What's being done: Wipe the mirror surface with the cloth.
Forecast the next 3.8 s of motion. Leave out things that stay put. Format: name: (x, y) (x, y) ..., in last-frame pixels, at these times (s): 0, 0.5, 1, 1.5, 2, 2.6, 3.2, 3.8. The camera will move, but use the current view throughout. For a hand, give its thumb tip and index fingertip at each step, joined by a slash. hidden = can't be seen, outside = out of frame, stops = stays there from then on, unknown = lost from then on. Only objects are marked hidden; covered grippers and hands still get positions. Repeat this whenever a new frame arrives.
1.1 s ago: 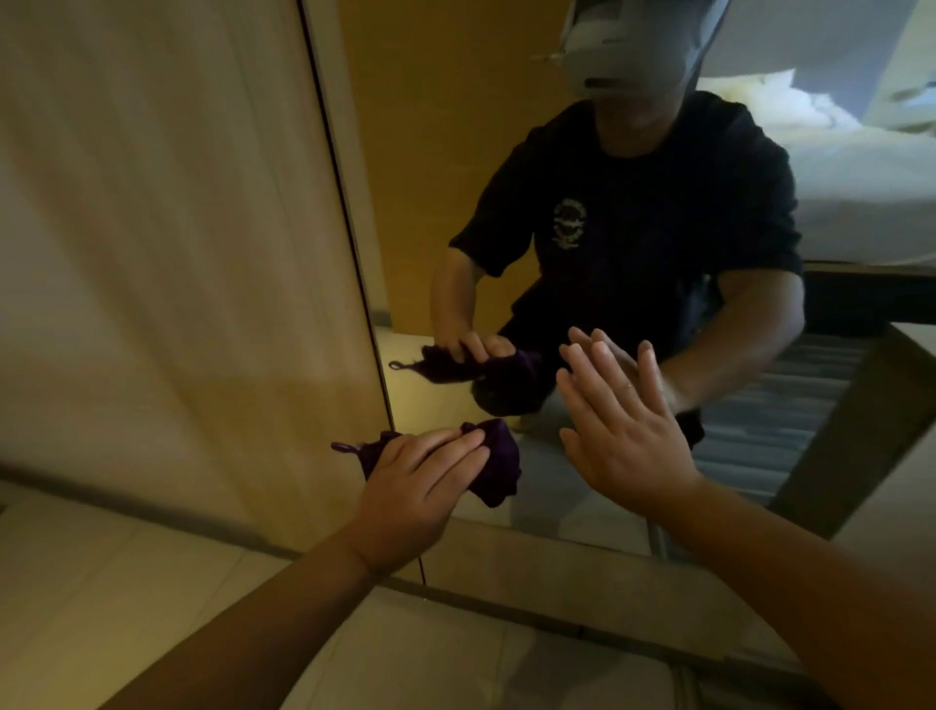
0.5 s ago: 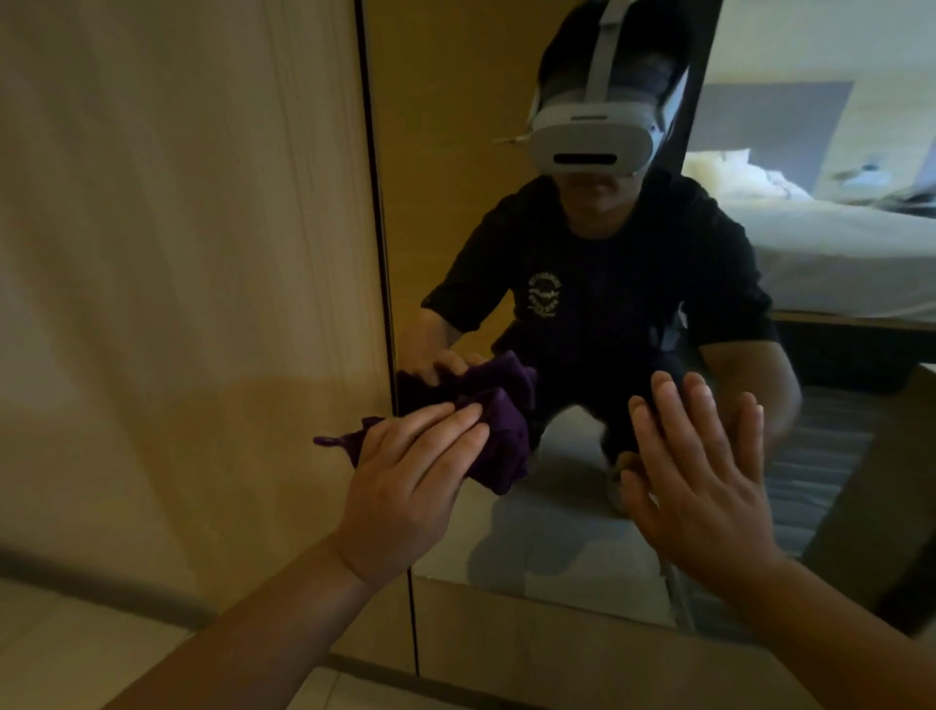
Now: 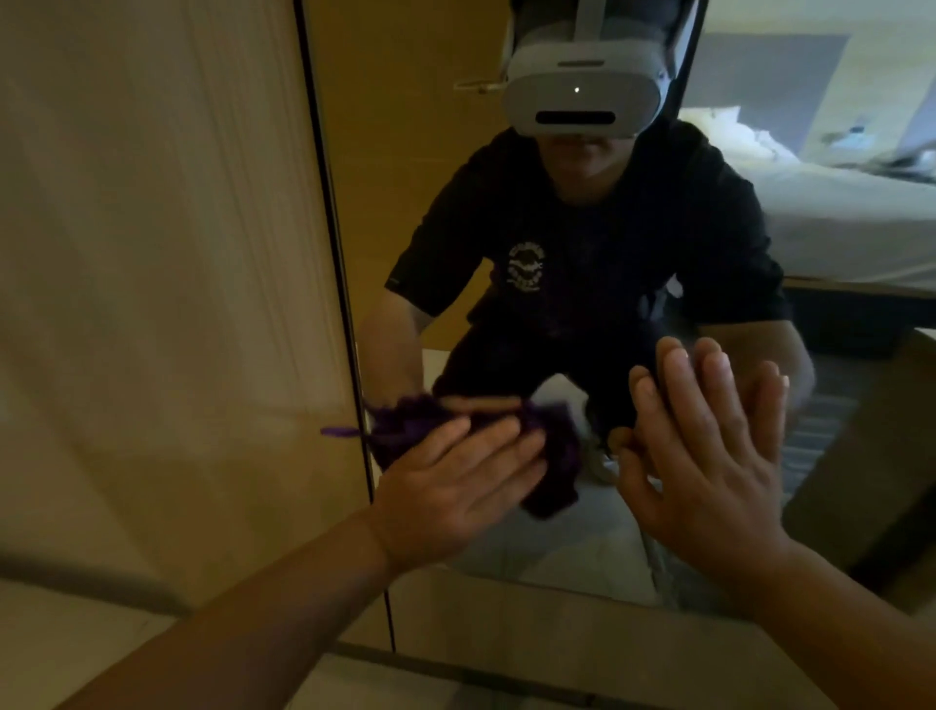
purple cloth: (480, 454) (472, 525) (580, 478) (591, 535) (743, 444) (736, 510) (755, 545) outside
left hand: (504, 476)/(539, 449) (498, 534)/(526, 520) (608, 504)/(652, 476) (619, 539)/(647, 524) (785, 480)/(842, 450) (767, 521)/(810, 506) (782, 581)/(830, 562) outside
right hand: (629, 431)/(646, 366) (656, 441)/(656, 372) (770, 440)/(796, 368) (849, 452)/(870, 379) outside outside outside outside

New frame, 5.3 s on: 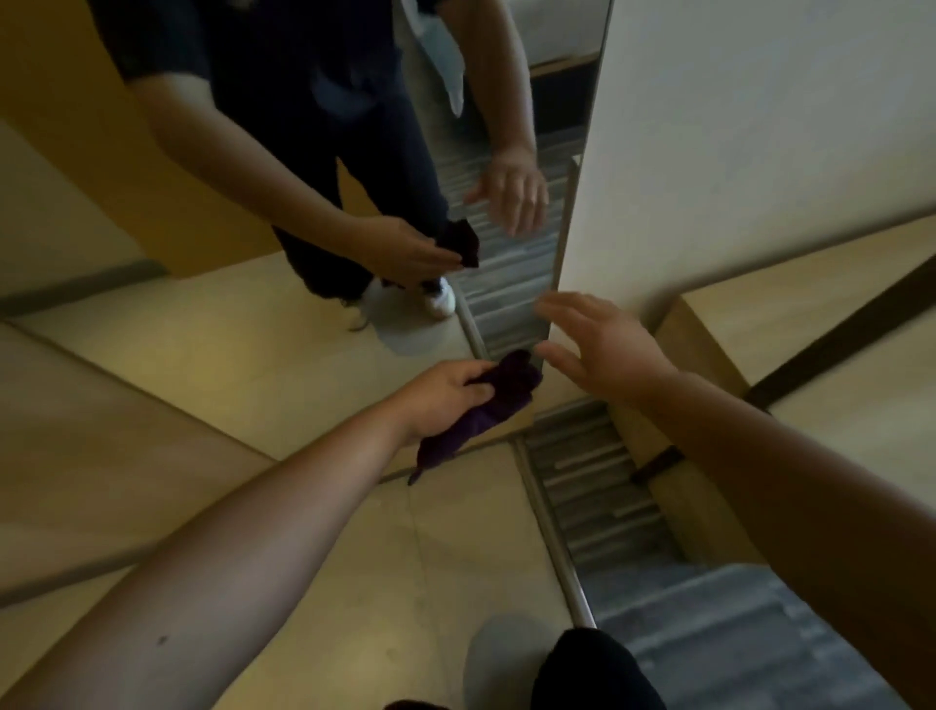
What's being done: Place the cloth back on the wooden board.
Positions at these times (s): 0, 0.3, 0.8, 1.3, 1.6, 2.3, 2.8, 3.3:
purple cloth: (480, 407) (462, 399) (665, 578) outside outside outside (932, 390) (899, 447)
left hand: (490, 389)/(510, 377) (489, 354)/(523, 356) unknown
right hand: (533, 344)/(535, 302) (523, 410)/(496, 259) unknown

